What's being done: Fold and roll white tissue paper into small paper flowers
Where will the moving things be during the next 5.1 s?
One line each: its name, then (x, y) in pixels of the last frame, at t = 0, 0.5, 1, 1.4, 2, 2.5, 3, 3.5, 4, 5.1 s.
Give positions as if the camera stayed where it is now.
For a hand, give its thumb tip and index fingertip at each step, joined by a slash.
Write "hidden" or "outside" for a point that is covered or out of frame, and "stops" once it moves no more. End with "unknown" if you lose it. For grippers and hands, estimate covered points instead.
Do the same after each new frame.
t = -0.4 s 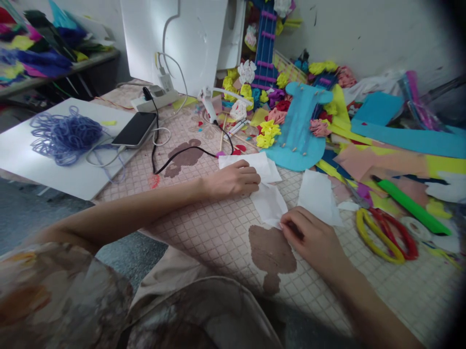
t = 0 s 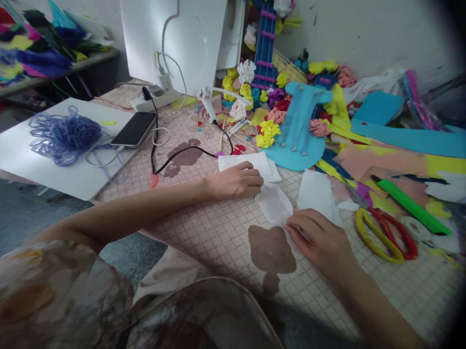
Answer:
left hand: (259, 192)/(255, 194) (258, 191)/(257, 195) (260, 207)/(263, 202) (257, 202)/(254, 206) (257, 200)/(256, 203) (255, 202)/(253, 205) (251, 205)/(251, 206) (250, 204)/(251, 206) (249, 204)/(253, 206) (249, 202)/(245, 202)
right hand: (291, 225)/(287, 225) (289, 225)/(281, 227) (302, 224)/(293, 221) (293, 231)/(292, 220) (288, 237)/(287, 231) (294, 231)/(285, 225) (295, 238)/(281, 228) (292, 232)/(276, 229) (287, 229)/(277, 227) (282, 221)/(282, 224)

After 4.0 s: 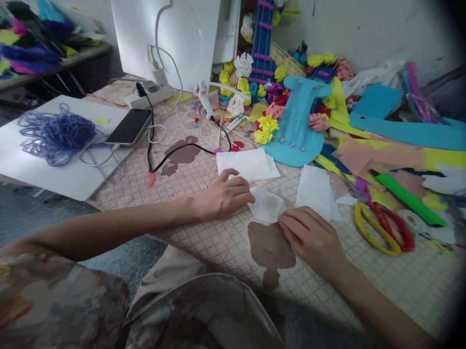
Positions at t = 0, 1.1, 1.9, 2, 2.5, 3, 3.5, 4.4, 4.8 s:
left hand: (248, 201)/(252, 203) (248, 199)/(244, 199) (247, 198)/(243, 198) (247, 198)/(243, 198) (247, 198)/(243, 198) (245, 198)/(252, 202) (258, 206)/(252, 203) (245, 198)/(253, 196) (248, 199)/(252, 205)
right hand: (287, 225)/(277, 223) (281, 217)/(282, 220) (280, 216)/(283, 220) (280, 215)/(283, 219) (280, 215)/(282, 219) (281, 216)/(277, 216) (271, 211)/(277, 215) (281, 218)/(277, 214) (289, 224)/(273, 215)

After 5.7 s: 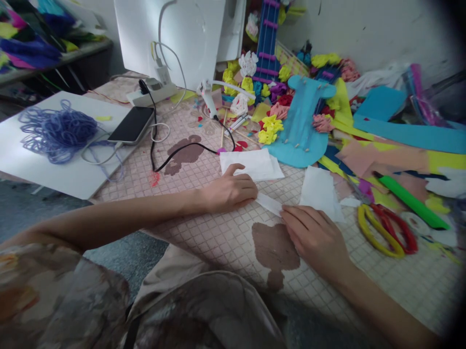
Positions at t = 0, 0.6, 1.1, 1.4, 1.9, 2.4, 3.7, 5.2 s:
left hand: (255, 198)/(255, 201) (255, 202)/(255, 200) (254, 206)/(254, 202) (253, 203)/(252, 204) (255, 206)/(260, 201) (256, 205)/(251, 205) (253, 193)/(246, 194) (251, 190)/(257, 190)
right hand: (287, 222)/(280, 215) (290, 215)/(285, 216) (290, 217)/(284, 216) (290, 217)/(284, 216) (290, 217)/(284, 216) (290, 215)/(285, 216) (286, 205)/(288, 209) (289, 198)/(284, 200)

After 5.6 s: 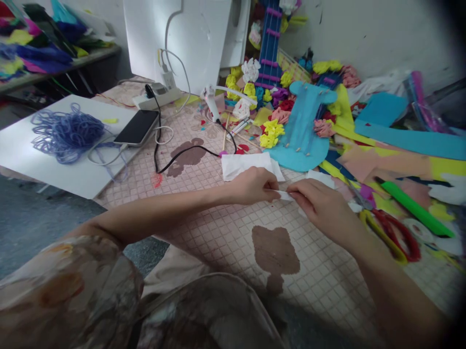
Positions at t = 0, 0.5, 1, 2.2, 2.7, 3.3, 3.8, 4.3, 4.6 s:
white tissue piece: (284, 195) (292, 188) (285, 193) (297, 186) (394, 198) (380, 207) hidden hidden hidden
scissors with yellow and red handles: (383, 227) (383, 227) (383, 227) (383, 227) (383, 224) (457, 227) (389, 221) (375, 223) (379, 226)
left hand: (279, 199)/(275, 197) (281, 195)/(280, 196) (278, 200)/(280, 200) (290, 187)/(285, 190) (382, 198)/(377, 202) (361, 203)/(351, 204) (366, 207)/(351, 206) (356, 207)/(357, 199) (333, 183)/(337, 181)
right hand: (293, 195)/(287, 198) (285, 191)/(285, 190) (292, 189)/(292, 191) (389, 177)/(382, 180) (371, 226)/(389, 224) (446, 231)/outside (381, 227)/(406, 228) (372, 228)/(386, 231) (390, 224)/(388, 220)

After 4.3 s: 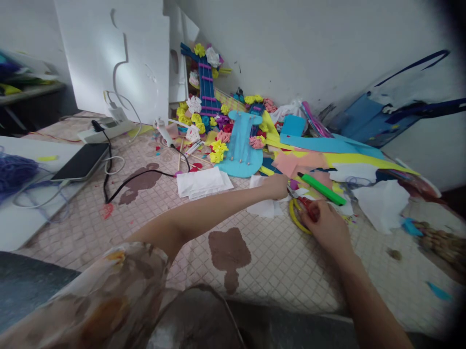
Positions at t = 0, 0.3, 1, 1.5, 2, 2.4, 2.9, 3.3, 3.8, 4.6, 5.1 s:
white tissue piece: (262, 207) (262, 207) (257, 193) (243, 191) (229, 208) (232, 205) (230, 206) (229, 206) (230, 207) (233, 221) (232, 204)
left hand: (287, 198)/(288, 192) (265, 183)/(268, 181) (239, 214)/(240, 215) (231, 209)/(232, 205) (214, 213)/(223, 210) (220, 215)/(221, 214) (215, 214)/(222, 217) (217, 216)/(223, 218) (223, 202)/(219, 200) (224, 217)/(228, 214) (217, 225)/(229, 192)
right hand: (301, 211)/(309, 211) (306, 205)/(306, 202) (265, 214)/(259, 210) (237, 210)/(233, 212) (240, 221)/(233, 215) (239, 223)/(229, 217) (238, 218)/(238, 223) (238, 222)/(237, 225) (240, 212)/(241, 203) (243, 205)/(240, 203) (242, 228)/(234, 232)

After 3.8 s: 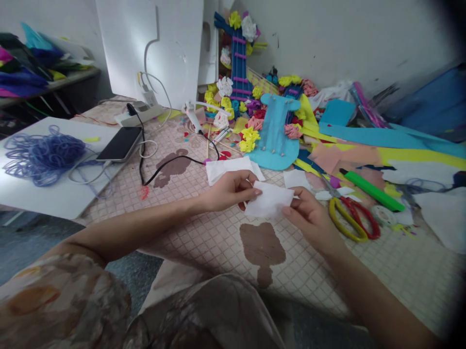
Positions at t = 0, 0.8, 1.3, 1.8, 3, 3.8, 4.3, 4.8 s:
white tissue piece: (269, 201) (267, 215) (267, 197) (269, 207) (275, 213) (276, 207) (277, 210) (277, 206)
left hand: (265, 194)/(256, 191) (261, 210)/(263, 207) (250, 218)/(265, 183) (251, 212)/(256, 216) (264, 219)/(273, 195) (261, 224)/(278, 207) (265, 229)/(268, 229) (272, 228)/(273, 231)
right hand: (281, 207)/(281, 198) (281, 200)/(276, 196) (277, 224)/(269, 227) (282, 224)/(271, 216) (293, 203)/(296, 188) (291, 232)/(284, 233) (289, 235)/(285, 238) (281, 230)/(280, 233)

